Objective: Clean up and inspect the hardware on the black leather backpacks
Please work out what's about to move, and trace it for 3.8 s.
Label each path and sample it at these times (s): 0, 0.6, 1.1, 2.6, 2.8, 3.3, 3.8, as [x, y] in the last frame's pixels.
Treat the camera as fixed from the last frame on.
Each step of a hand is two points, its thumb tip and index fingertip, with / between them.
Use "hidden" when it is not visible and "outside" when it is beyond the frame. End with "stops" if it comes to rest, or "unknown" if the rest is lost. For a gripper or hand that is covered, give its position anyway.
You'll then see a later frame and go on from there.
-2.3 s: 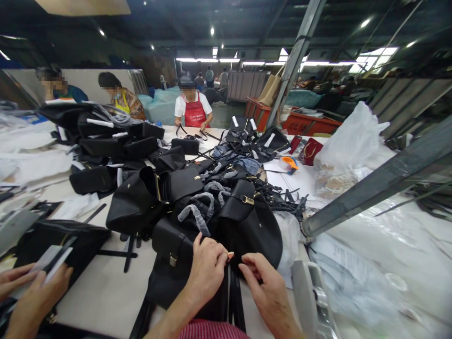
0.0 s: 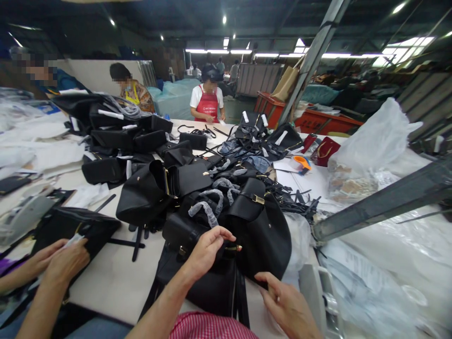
left hand: [225, 239]/[234, 239] [196, 242]/[203, 240] [169, 261]/[172, 254] [183, 230]/[185, 231] [182, 255]/[185, 252] [192, 259]/[194, 266] [144, 319]/[154, 316]
right hand: [261, 291]/[254, 281] [238, 260]/[240, 251] [202, 269]/[198, 255] [199, 252]/[194, 241] [200, 248]/[195, 240] [200, 251]/[194, 244] [199, 246]/[193, 237]

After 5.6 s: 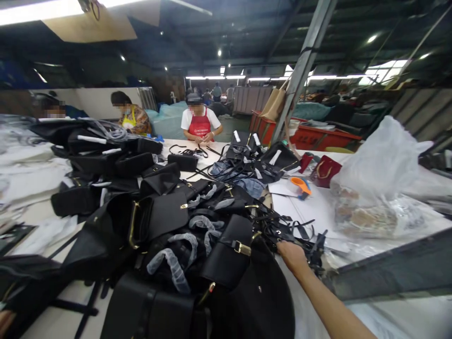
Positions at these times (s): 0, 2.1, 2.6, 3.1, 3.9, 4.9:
black leather backpack with gold clasp: [152, 315] [152, 315] [160, 327] outside outside outside
black leather strap tag with gold ring: [277, 245] outside outside outside outside outside
right hand: [276, 249]/[281, 252] outside [128, 326]/[143, 324] [121, 320]/[131, 321] outside outside

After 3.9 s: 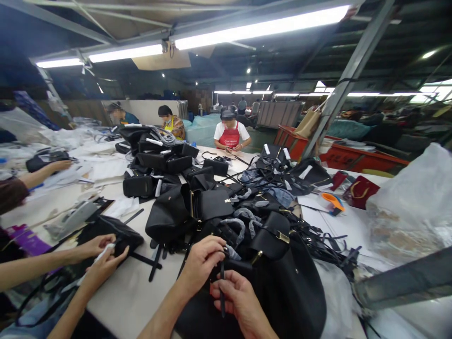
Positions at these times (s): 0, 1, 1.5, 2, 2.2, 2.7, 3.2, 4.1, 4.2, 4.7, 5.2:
black leather backpack with gold clasp: [210, 294] [214, 283] [211, 288] [211, 293] [212, 291] [218, 301] stops
black leather strap tag with gold ring: [222, 290] [222, 280] [217, 287] [216, 293] [217, 292] [228, 283] [218, 273] [219, 278] [218, 277] [222, 281] [221, 282]
left hand: [221, 254]/[225, 261] [225, 227]/[221, 228] [227, 244]/[222, 247] [231, 247]/[227, 251] [235, 246]/[229, 251] [224, 244]/[234, 244] [214, 267]/[218, 264] [212, 285]/[211, 283] [213, 283]/[210, 283] [218, 293]/[215, 290] [218, 291]/[213, 289]
right hand: [217, 276]/[215, 279] [218, 270]/[216, 272] [213, 275]/[217, 283] [211, 279]/[217, 289] [212, 282]/[217, 289] [225, 287]/[224, 291] [221, 289]/[219, 287] [217, 288]/[217, 281] [219, 286]/[217, 280] [221, 287]/[221, 284] [221, 293]/[218, 283]

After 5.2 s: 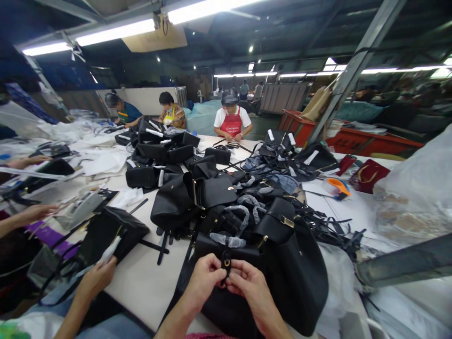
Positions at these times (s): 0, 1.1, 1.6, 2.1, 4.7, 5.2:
black leather strap tag with gold ring: [227, 265] [227, 264] [226, 268] [217, 301] hidden [220, 270]
left hand: [224, 273]/[218, 271] [220, 272]/[227, 278] [218, 254]/[222, 263] [219, 254]/[220, 261] unknown
right hand: [226, 275]/[224, 265] [230, 276]/[231, 274] [230, 285]/[228, 287] [222, 331]/[217, 320] [332, 333]/[318, 327] [333, 331]/[327, 332]

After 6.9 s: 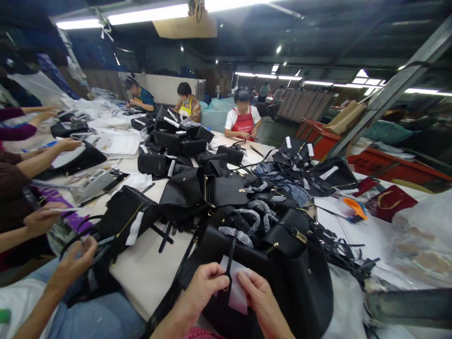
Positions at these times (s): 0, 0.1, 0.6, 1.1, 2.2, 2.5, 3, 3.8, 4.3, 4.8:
black leather strap tag with gold ring: [227, 281] [225, 281] [222, 282] [221, 277] [225, 279] [223, 281] [226, 280] [225, 284] [249, 280] [250, 279]
small translucent white wrapping sheet: [236, 285] [232, 287] [227, 283] [226, 283] [230, 287] [229, 285] [231, 282] [230, 287] [251, 269] [254, 273]
left hand: [228, 281]/[225, 284] [227, 280]/[223, 285] [223, 279]/[219, 283] [220, 281]/[213, 274] [224, 279]/[220, 287] [221, 282]/[221, 289] [215, 299]/[205, 313] [226, 277]/[225, 281] [252, 266]/[250, 266] [254, 267]/[252, 268]
right hand: [237, 272]/[232, 281] [236, 270]/[230, 277] [232, 267]/[228, 269] [226, 257]/[225, 259] [230, 260]/[229, 260] [231, 254]/[229, 257] [227, 258]/[232, 252] [227, 263]/[231, 256] [261, 287]/[250, 278] [253, 294]/[251, 289]

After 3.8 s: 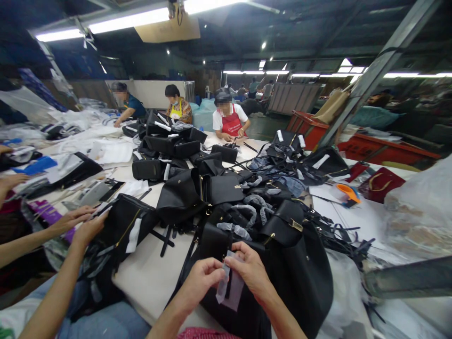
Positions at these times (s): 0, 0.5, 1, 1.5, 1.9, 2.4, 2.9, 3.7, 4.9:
black leather strap tag with gold ring: [225, 280] [248, 273] [249, 272] [247, 270] [246, 275] [245, 275] [245, 272] [240, 273] [226, 270]
small translucent white wrapping sheet: [231, 282] [249, 262] [253, 266] [249, 262] [249, 267] [250, 274] [246, 271] [240, 271] [225, 274]
left hand: [226, 273]/[226, 277] [249, 259]/[249, 259] [252, 260]/[251, 261] [248, 258]/[247, 259] [250, 262]/[249, 263] [246, 264]/[243, 265] [244, 258]/[243, 258] [243, 258]/[244, 261] [230, 258]/[227, 261]
right hand: [226, 259]/[230, 252] [259, 278]/[250, 271] [252, 286]/[252, 282] [255, 295]/[251, 282] [246, 276]/[245, 272] [248, 283]/[251, 280] [249, 288]/[247, 273] [237, 298]/[229, 284] [233, 276]/[236, 288]

